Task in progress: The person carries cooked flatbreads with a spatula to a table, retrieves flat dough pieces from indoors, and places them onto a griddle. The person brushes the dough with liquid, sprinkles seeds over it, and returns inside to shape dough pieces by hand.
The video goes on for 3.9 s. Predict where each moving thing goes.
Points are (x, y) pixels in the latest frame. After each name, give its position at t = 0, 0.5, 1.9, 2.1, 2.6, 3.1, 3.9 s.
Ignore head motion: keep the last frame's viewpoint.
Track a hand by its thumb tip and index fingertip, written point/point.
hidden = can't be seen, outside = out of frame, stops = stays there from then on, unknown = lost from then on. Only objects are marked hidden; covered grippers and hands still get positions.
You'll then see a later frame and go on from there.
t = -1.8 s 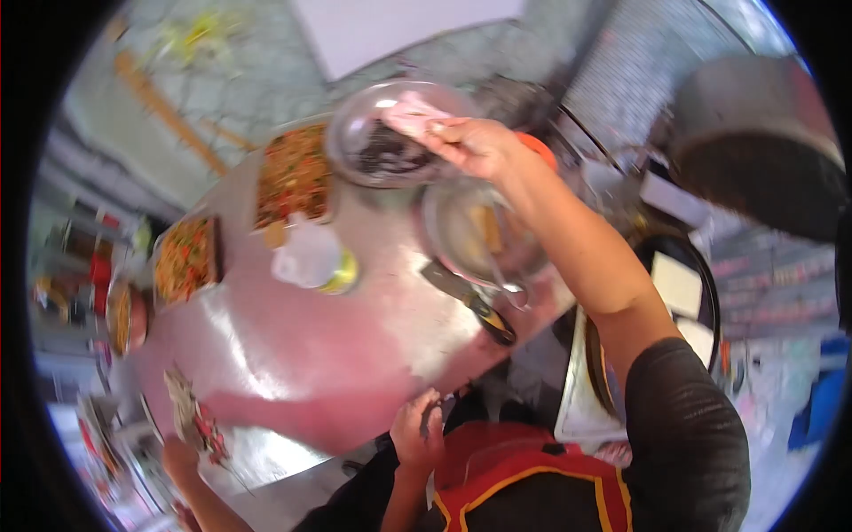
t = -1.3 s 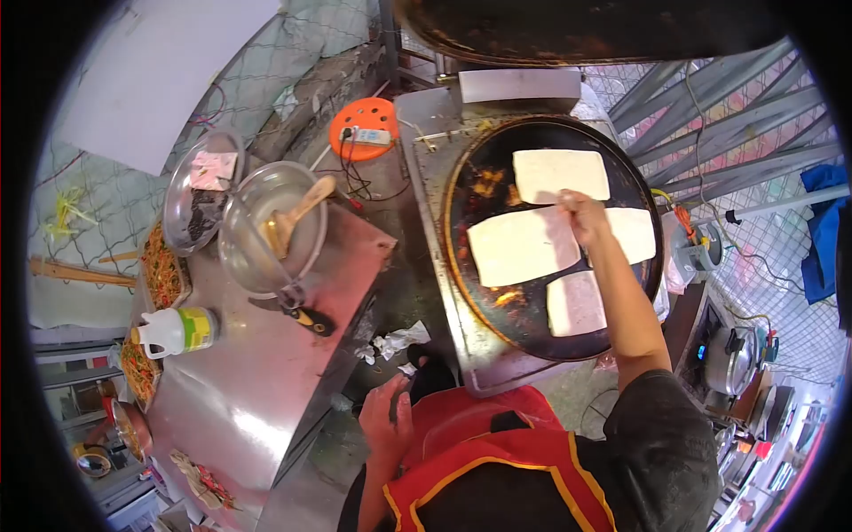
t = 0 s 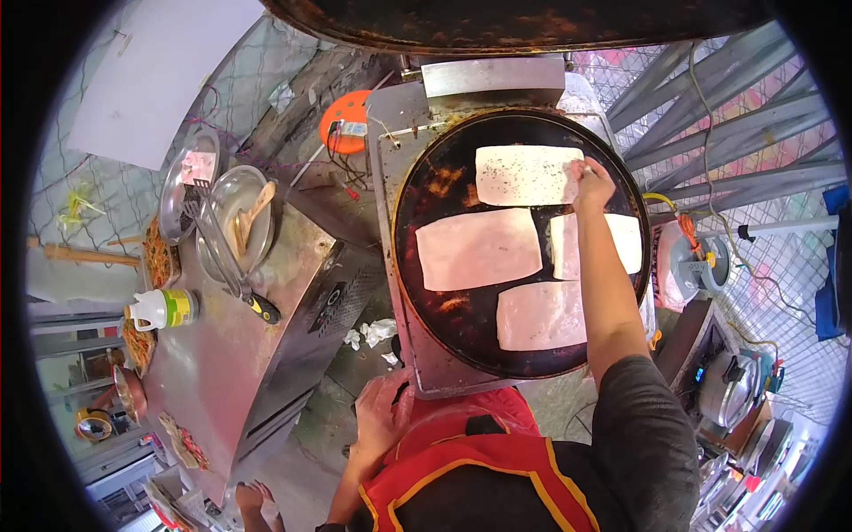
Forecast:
left hand: (410, 389)/(408, 373) (394, 394)/(392, 378) (371, 395)/(371, 381) (370, 396)/(369, 382) (370, 391)/(366, 377) (373, 390)/(372, 378) (280, 408)/(275, 399)
right hand: (586, 166)/(587, 160) (542, 237)/(540, 221) (546, 200)/(539, 187) (528, 177)/(520, 170) (558, 148)/(550, 140) (577, 172)/(567, 156) (169, 180)/(170, 174)

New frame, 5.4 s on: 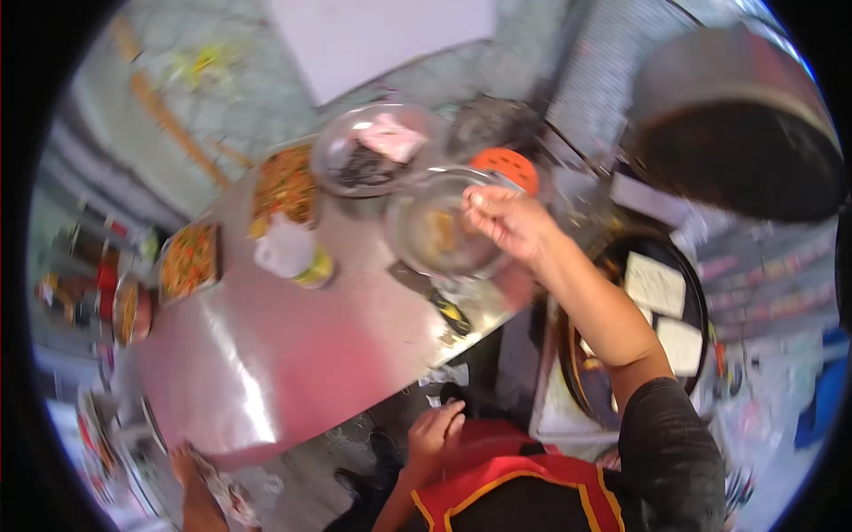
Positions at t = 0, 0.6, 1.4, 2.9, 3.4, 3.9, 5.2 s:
left hand: (461, 418)/(460, 405) (615, 428)/(624, 418) (642, 436)/(650, 425) (545, 432)/(547, 421) (422, 423)/(419, 414) (397, 417)/(394, 407) (603, 454)/(609, 446)
right hand: (477, 197)/(468, 196) (704, 362)/(703, 358) (707, 367)/(707, 361) (646, 308)/(653, 284) (352, 176)/(351, 161) (345, 161)/(346, 161) (671, 405)/(670, 401)

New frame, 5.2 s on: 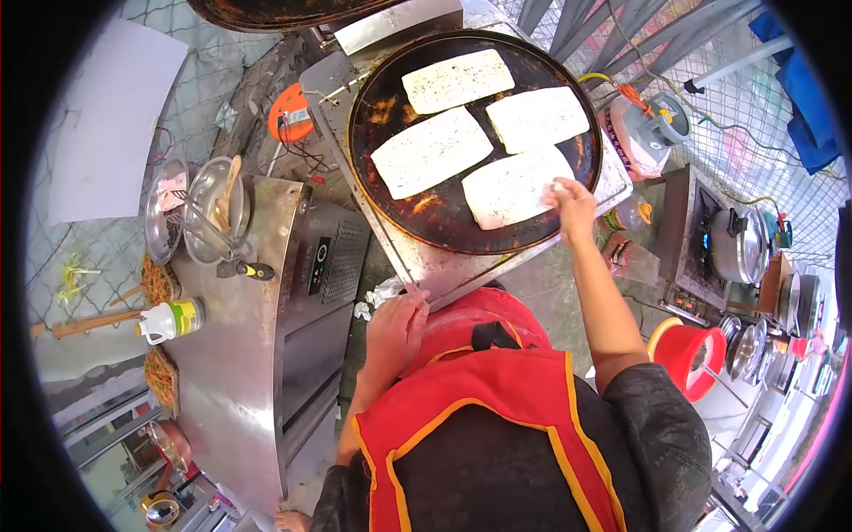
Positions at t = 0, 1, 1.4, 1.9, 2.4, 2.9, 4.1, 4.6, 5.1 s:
round metal griddle lid: (286, 11) (286, 11) (286, 11) (286, 11) (286, 11) (286, 11) (286, 11) outside outside
left hand: (424, 311)/(425, 298) (416, 301)/(415, 287) (415, 296)/(413, 282) (400, 304)/(398, 291) (389, 317)/(383, 302) (366, 333)/(359, 320) (342, 308)/(338, 296) (364, 351)/(355, 343) (437, 430)/(424, 423)
right hand: (551, 187)/(546, 184) (588, 153)/(583, 147) (557, 125)/(551, 116) (532, 88)/(528, 82) (474, 141)/(464, 137) (453, 68)/(435, 60) outside unknown

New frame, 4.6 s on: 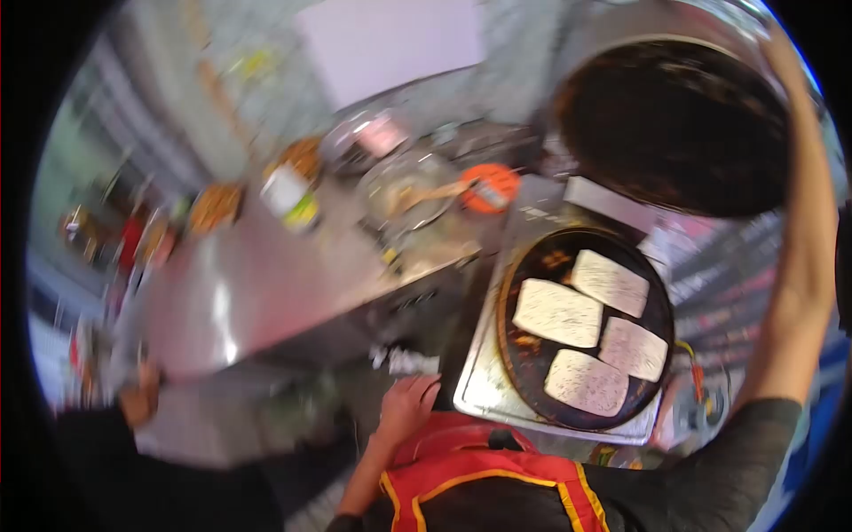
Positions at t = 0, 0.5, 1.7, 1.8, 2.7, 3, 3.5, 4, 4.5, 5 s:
round metal griddle lid: (672, 117) (661, 212) (601, 345) (582, 391) (488, 516) (488, 516) hidden hidden hidden hidden
left hand: (437, 389)/(437, 379) (418, 481)/(412, 469) (394, 531)/(390, 522) outside/(394, 526) outside outside outside outside (143, 474)/(145, 475) (148, 462)/(148, 460)

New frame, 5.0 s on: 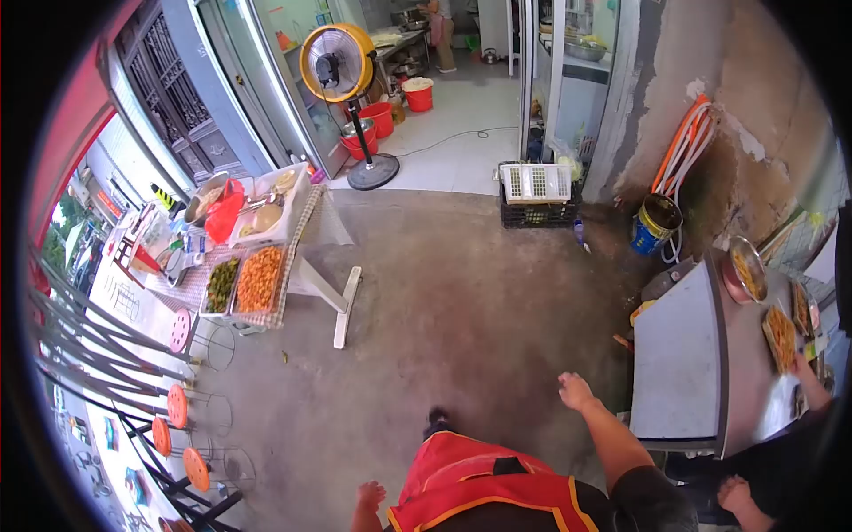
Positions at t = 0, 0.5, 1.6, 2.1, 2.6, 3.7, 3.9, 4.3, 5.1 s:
left hand: (374, 502)/(378, 498) (373, 272)/(376, 278) (396, 126)/(396, 125) (414, 96)/(411, 99) (420, 80)/(420, 82) (405, 41)/(405, 43) (389, 43)/(389, 44) (381, 48)/(382, 49) (384, 41)/(381, 43)
right hand: (562, 390)/(561, 381) (554, 335)/(558, 335) (495, 137)/(496, 140) (494, 100)/(495, 102) (490, 86)/(492, 88) (438, 40)/(438, 41) (423, 38)/(423, 39) (391, 42)/(389, 43) (387, 38)/(385, 39)

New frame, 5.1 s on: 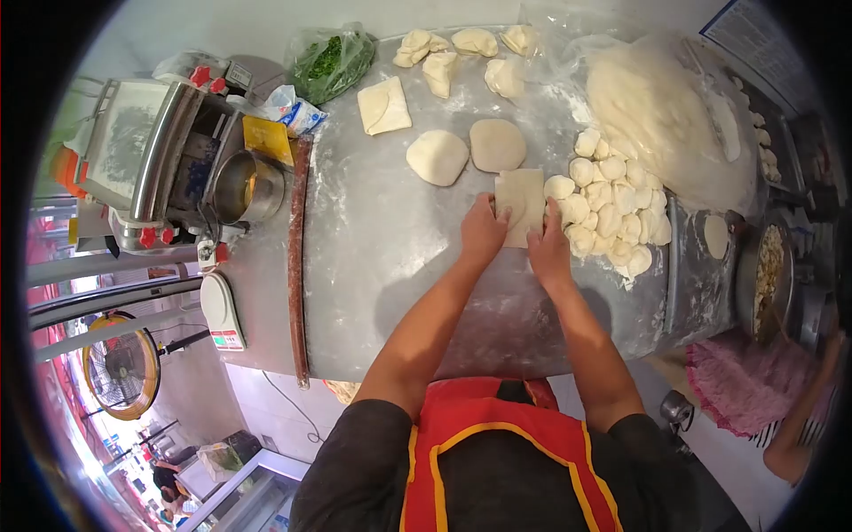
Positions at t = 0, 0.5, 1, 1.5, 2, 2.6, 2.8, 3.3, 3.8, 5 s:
folded rectangular dough piece: (519, 205) (416, 297) (409, 306) (407, 315) (407, 304) (407, 281) (426, 287) (427, 309) (428, 290) (454, 285)
left hand: (506, 209)/(491, 198) (403, 312)/(384, 290) (415, 293)/(401, 263) (397, 295)/(394, 272) (409, 320)/(407, 295) (352, 315)/(358, 309) (386, 289)/(392, 286) (415, 312)/(413, 290) (434, 311)/(432, 281) (464, 288)/(459, 255)
right hand: (533, 230)/(543, 206) (442, 314)/(441, 286) (407, 296)/(409, 264) (423, 297)/(416, 275) (421, 312)/(415, 293) (420, 267)/(436, 258) (469, 295)/(478, 290) (453, 308)/(445, 285) (439, 310)/(437, 284) (496, 279)/(468, 277)

